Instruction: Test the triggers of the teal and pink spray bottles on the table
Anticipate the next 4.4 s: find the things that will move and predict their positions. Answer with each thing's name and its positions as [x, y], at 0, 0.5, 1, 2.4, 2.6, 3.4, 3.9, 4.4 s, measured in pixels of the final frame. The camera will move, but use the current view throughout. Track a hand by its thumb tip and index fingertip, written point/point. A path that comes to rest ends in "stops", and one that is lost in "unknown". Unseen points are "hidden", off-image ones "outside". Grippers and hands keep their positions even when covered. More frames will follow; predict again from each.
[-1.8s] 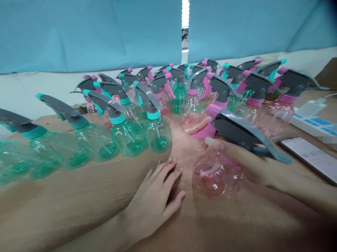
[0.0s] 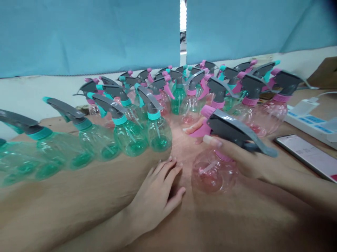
pink spray bottle with gray trigger head: [218, 160] [218, 160] [219, 161] [186, 126] [186, 123] [184, 120] stops
pink spray bottle with gray trigger head: [217, 107] [217, 107] [217, 107] [217, 107] [217, 107] [217, 107] [213, 115] [216, 119]
left hand: [181, 189]/[183, 168] [182, 188]/[183, 168] [184, 189]/[183, 169] [183, 191]/[185, 179] [182, 191]/[185, 178] [178, 187]/[184, 174] [191, 173]/[197, 163] [201, 167]/[206, 161]

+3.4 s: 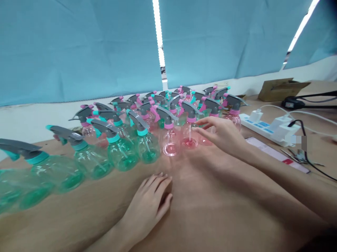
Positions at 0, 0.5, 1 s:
left hand: [168, 194]/[173, 181] [178, 179]/[183, 170] [186, 172]/[190, 167]
right hand: [196, 129]/[195, 126] [189, 130]/[194, 117] [189, 133]/[195, 128]

